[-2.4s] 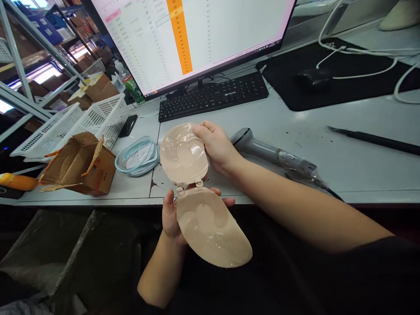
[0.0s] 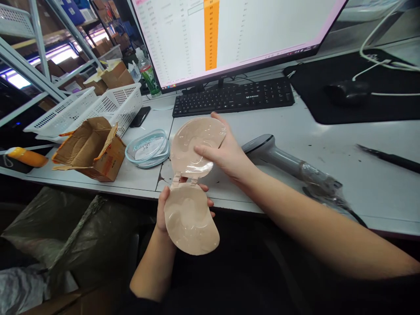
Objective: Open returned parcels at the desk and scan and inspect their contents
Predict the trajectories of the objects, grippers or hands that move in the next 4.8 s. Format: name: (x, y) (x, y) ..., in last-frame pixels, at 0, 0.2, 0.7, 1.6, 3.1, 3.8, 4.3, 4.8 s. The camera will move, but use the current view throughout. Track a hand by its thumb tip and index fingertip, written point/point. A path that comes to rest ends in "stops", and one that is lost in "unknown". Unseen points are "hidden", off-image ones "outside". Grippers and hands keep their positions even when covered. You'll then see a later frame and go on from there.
beige adhesive bra: (191, 183) (186, 185) (183, 187) (180, 187) (172, 183) (174, 191) (176, 194) (173, 196)
left hand: (167, 184)/(188, 179) (167, 184)/(187, 183) (169, 189)/(190, 187) (169, 195)/(191, 196) (167, 189)/(185, 201) (167, 181)/(191, 208) (172, 201)/(194, 201) (161, 188)/(193, 199)
right hand: (194, 144)/(199, 118) (192, 148)/(190, 127) (186, 177)/(190, 181) (179, 180)/(179, 179) (179, 178)/(182, 180) (176, 183)/(177, 176) (179, 180)/(184, 184) (182, 174)/(188, 181)

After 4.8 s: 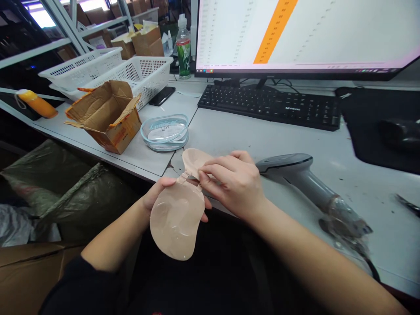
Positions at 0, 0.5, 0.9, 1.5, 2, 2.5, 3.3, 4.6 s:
beige adhesive bra: (186, 187) (183, 188) (185, 190) (188, 183) (189, 181) (187, 181) (197, 177) (201, 181)
left hand: (178, 176)/(207, 197) (175, 173)/(204, 189) (178, 181)/(204, 195) (189, 185)/(195, 191) (186, 183)/(178, 188) (184, 180)/(178, 183) (187, 185)/(196, 181) (183, 195)/(193, 197)
right hand: (201, 168)/(205, 177) (201, 168)/(203, 176) (201, 171)/(202, 179) (194, 178)/(198, 184) (193, 183)/(195, 183) (192, 185)/(190, 185) (221, 139)/(214, 143) (222, 138)/(216, 139)

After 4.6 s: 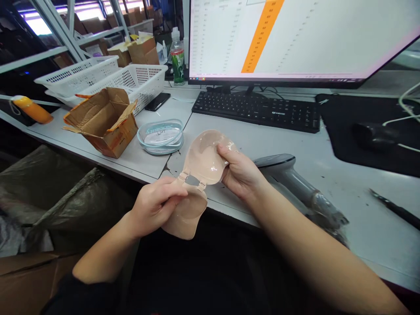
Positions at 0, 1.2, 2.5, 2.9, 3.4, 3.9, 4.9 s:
left hand: (180, 195)/(189, 196) (175, 190)/(179, 197) (171, 192)/(180, 195) (171, 191)/(178, 193) (174, 189)/(176, 191) (171, 193)/(172, 197) (175, 190)/(173, 197)
right hand: (214, 141)/(209, 142) (214, 147)/(209, 146) (236, 146)/(227, 135) (236, 152)/(231, 134) (238, 151)/(231, 135) (233, 145)/(222, 140) (223, 140)/(215, 140)

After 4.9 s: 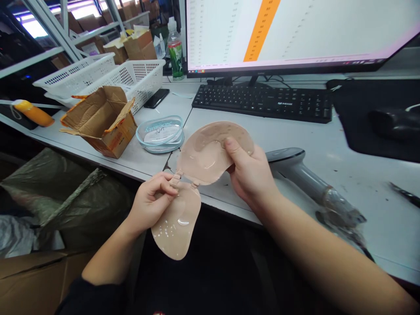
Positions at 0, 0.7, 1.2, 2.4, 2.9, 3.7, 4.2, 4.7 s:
beige adhesive bra: (194, 181) (193, 182) (193, 182) (191, 190) (190, 191) (189, 185) (171, 195) (192, 185)
left hand: (175, 190)/(173, 197) (174, 191)/(174, 194) (177, 189)/(174, 187) (177, 186)/(179, 192) (173, 182)/(178, 198) (164, 181)/(203, 196) (157, 169)/(174, 167) (169, 175)/(179, 162)
right hand: (224, 136)/(216, 136) (210, 149)/(210, 140) (211, 150)/(212, 142) (202, 157)/(201, 153) (200, 161)/(198, 152) (207, 149)/(206, 141) (184, 202)/(158, 192) (193, 194)/(198, 166)

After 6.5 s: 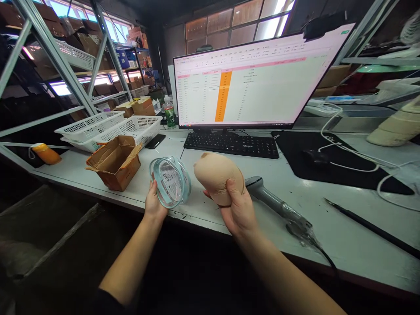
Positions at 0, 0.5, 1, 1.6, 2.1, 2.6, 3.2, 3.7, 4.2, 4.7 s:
beige adhesive bra: (219, 177) (206, 175) (213, 181) (211, 180) (199, 180) (222, 182) (224, 176) (227, 170) (221, 186) (217, 195)
clear pouch with light blue rim: (170, 181) (173, 186) (173, 188) (180, 190) (195, 156) (194, 157) (193, 153) (192, 169) (196, 174) (195, 201)
left hand: (158, 178)/(159, 171) (164, 184)/(160, 172) (145, 181)/(160, 172) (173, 192)/(165, 174) (178, 186)/(177, 173) (204, 166)/(200, 152) (203, 161)/(206, 147) (190, 173)/(188, 163) (189, 181)/(191, 180) (201, 216)/(191, 203)
right hand: (228, 177)/(227, 168) (210, 172)/(208, 162) (219, 172)/(216, 167) (220, 176)/(217, 166) (209, 178)/(206, 171) (236, 175)/(235, 169) (236, 174)/(237, 168) (240, 170)/(241, 159) (236, 201)/(231, 183) (238, 202)/(216, 181)

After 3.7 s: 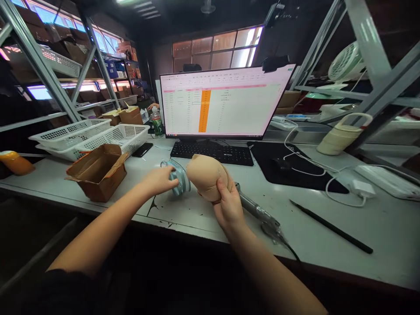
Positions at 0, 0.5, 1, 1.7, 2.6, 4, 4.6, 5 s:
beige adhesive bra: (208, 177) (202, 192) (199, 201) hidden hidden hidden (196, 199) (199, 197)
clear pouch with light blue rim: (177, 177) (181, 181) (180, 208) (193, 203) (186, 209) (177, 218) (194, 198) (198, 198)
left hand: (175, 181)/(174, 171) (175, 188)/(177, 187) (185, 222)/(175, 210) (193, 222)/(195, 209) (184, 223)/(193, 196) (183, 227)/(171, 189) (183, 225)/(179, 208) (190, 225)/(193, 209)
right hand: (218, 177)/(220, 167) (215, 205)/(210, 188) (218, 206)/(197, 187) (196, 205)/(195, 206) (199, 221)/(195, 224) (190, 216)/(188, 223) (193, 223)/(185, 188) (197, 216)/(197, 187)

